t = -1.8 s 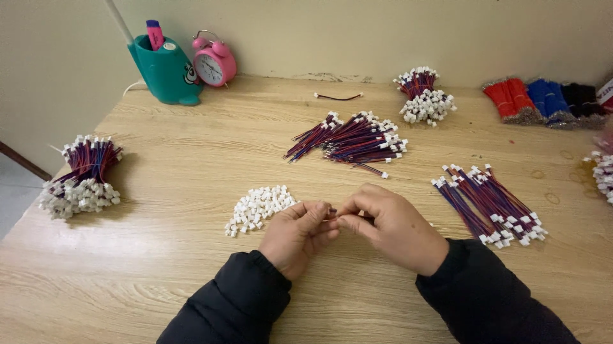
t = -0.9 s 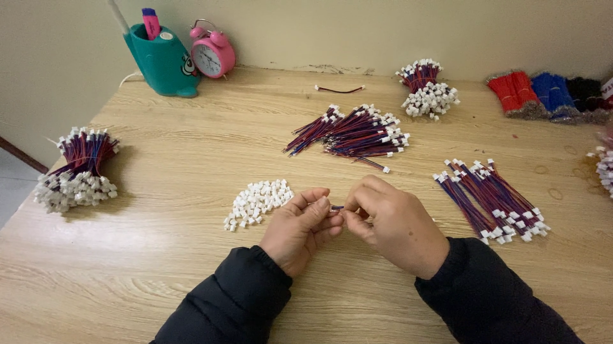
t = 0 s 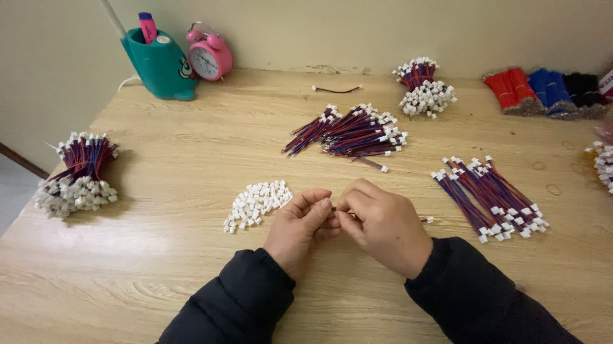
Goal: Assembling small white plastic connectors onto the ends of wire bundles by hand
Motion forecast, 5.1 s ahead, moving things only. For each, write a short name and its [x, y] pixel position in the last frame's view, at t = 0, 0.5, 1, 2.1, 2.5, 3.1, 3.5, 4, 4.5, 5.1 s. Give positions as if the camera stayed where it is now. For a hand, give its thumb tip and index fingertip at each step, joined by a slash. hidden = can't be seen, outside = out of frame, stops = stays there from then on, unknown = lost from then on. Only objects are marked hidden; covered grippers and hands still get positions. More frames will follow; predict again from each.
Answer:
red and blue wire pair with white plugs: [374, 215] [395, 211] [395, 211] [395, 211] hidden hidden hidden hidden hidden hidden
red and blue wire pair with white plugs: [367, 162] [367, 162] [363, 155] [360, 200] [358, 206] [359, 199] [356, 200] [356, 197] [361, 204] [362, 208]
left hand: [328, 200]/[330, 195] [331, 205]/[331, 197] [328, 201]/[327, 190] [326, 205]/[332, 207] [327, 209]/[331, 206] [326, 204]/[326, 202] [324, 198]/[325, 200] [322, 199]/[323, 205] [326, 200]/[330, 203] [313, 220]/[313, 202]
right hand: [338, 211]/[348, 218] [386, 181]/[390, 183] [375, 161]/[383, 167] [395, 197]/[393, 183] [333, 207]/[341, 209] [344, 197]/[348, 205] [341, 197]/[345, 205] [337, 198]/[339, 200] [339, 201]/[339, 202] [342, 203]/[344, 207]

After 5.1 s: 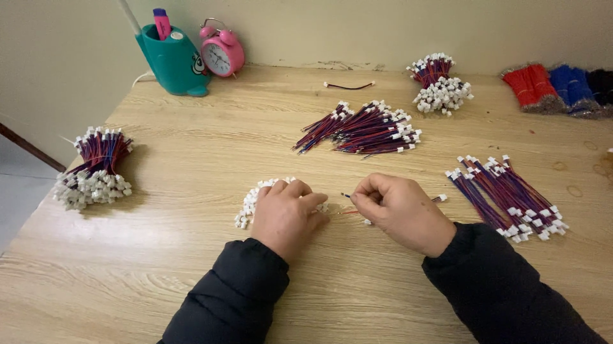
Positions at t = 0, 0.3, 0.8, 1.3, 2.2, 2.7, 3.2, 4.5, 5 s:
small white plastic connector: hidden hidden [326, 203] [343, 196] [342, 194] [340, 199] [341, 200] [343, 206] [345, 207]
left hand: [324, 216]/[323, 199] [327, 210]/[325, 201] [329, 200]/[324, 204] [341, 202]/[343, 196] [336, 195]/[340, 193] [334, 198]/[338, 192] [335, 198]/[341, 191] [339, 207]/[342, 191] [341, 210]/[341, 193]
right hand: [353, 200]/[355, 204] [353, 200]/[355, 203] [352, 202]/[353, 204] [357, 201]/[359, 203] [359, 200]/[358, 205] [356, 202]/[358, 210] [355, 202]/[358, 208] [358, 208]/[362, 214] [358, 210]/[367, 215]

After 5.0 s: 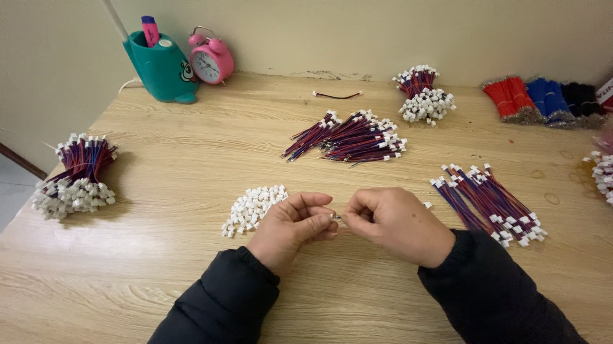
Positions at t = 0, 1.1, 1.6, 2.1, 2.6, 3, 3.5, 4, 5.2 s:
red and blue wire pair with white plugs: [370, 220] [367, 221] [365, 218] [362, 211] [359, 210] [360, 211] [371, 216] [387, 223] [364, 236]
red and blue wire pair with white plug: hidden hidden hidden hidden hidden hidden hidden [376, 159] [382, 181]
small white plastic connector: [332, 215] [333, 216] [334, 215] [327, 204] [326, 206] [326, 207] [328, 208] [348, 219] hidden
left hand: [329, 219]/[329, 201] [331, 217]/[330, 202] [332, 213]/[333, 210] [323, 204]/[327, 203] [322, 205]/[327, 203] [323, 205]/[328, 204] [325, 207]/[329, 206] [346, 220]/[348, 219] [353, 209]/[350, 189]
right hand: [346, 218]/[354, 223] [341, 217]/[349, 224] [340, 213]/[343, 219] [335, 214]/[334, 215] [341, 213]/[350, 216] [342, 211]/[350, 214] [336, 211]/[344, 219] [403, 166]/[401, 166] [394, 170]/[385, 172]

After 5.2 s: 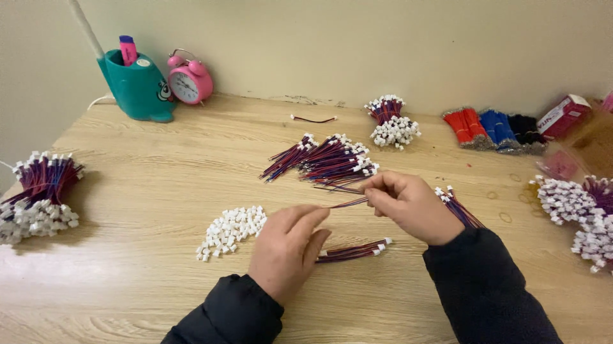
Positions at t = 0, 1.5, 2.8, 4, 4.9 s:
red and blue wire pair with white plug: [356, 202] [343, 225] [340, 220] [343, 222] [343, 225]
left hand: [329, 229]/[326, 210] [316, 228]/[316, 215] [309, 214]/[312, 214] [304, 214]/[312, 215] [309, 218]/[312, 225]
right hand: [367, 192]/[359, 193] [328, 225]/[327, 229] [327, 215]/[324, 225] [332, 219]/[328, 224] [330, 224]/[325, 228]

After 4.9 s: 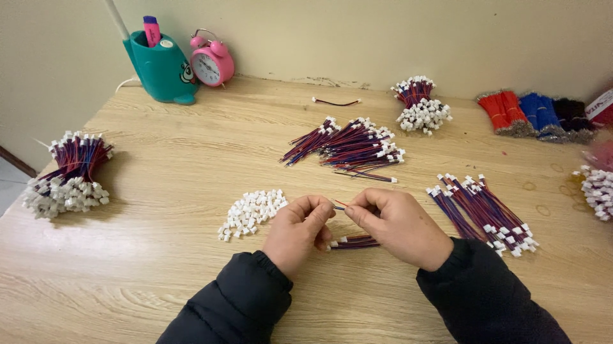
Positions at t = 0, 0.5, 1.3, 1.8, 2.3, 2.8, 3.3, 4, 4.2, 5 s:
left hand: [330, 203]/[333, 210] [324, 199]/[331, 203] [333, 209]/[333, 211] [331, 208]/[332, 213] [325, 200]/[332, 206] [327, 206]/[329, 211] [329, 206]/[332, 210] [330, 204]/[333, 211] [332, 206]/[334, 216] [301, 208]/[302, 200]

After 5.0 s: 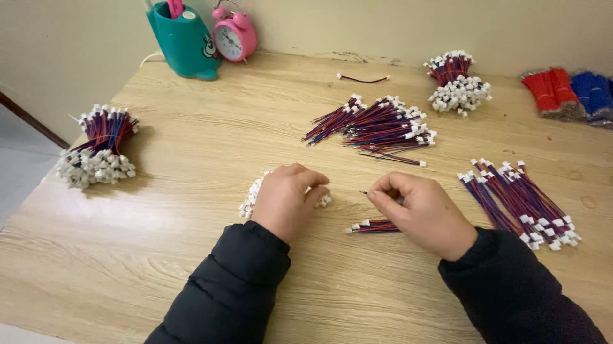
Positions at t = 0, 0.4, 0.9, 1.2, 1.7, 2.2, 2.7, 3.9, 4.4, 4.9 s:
small white plastic connector: hidden hidden [344, 185] [358, 194] [360, 195] [359, 196] [356, 193] [360, 198] [360, 200] [356, 196]
left hand: [324, 189]/[325, 181] [330, 190]/[326, 187] [345, 184]/[346, 184] [357, 199]/[359, 197] [358, 195]/[361, 198] [357, 195]/[360, 198] [351, 192]/[357, 187] stops

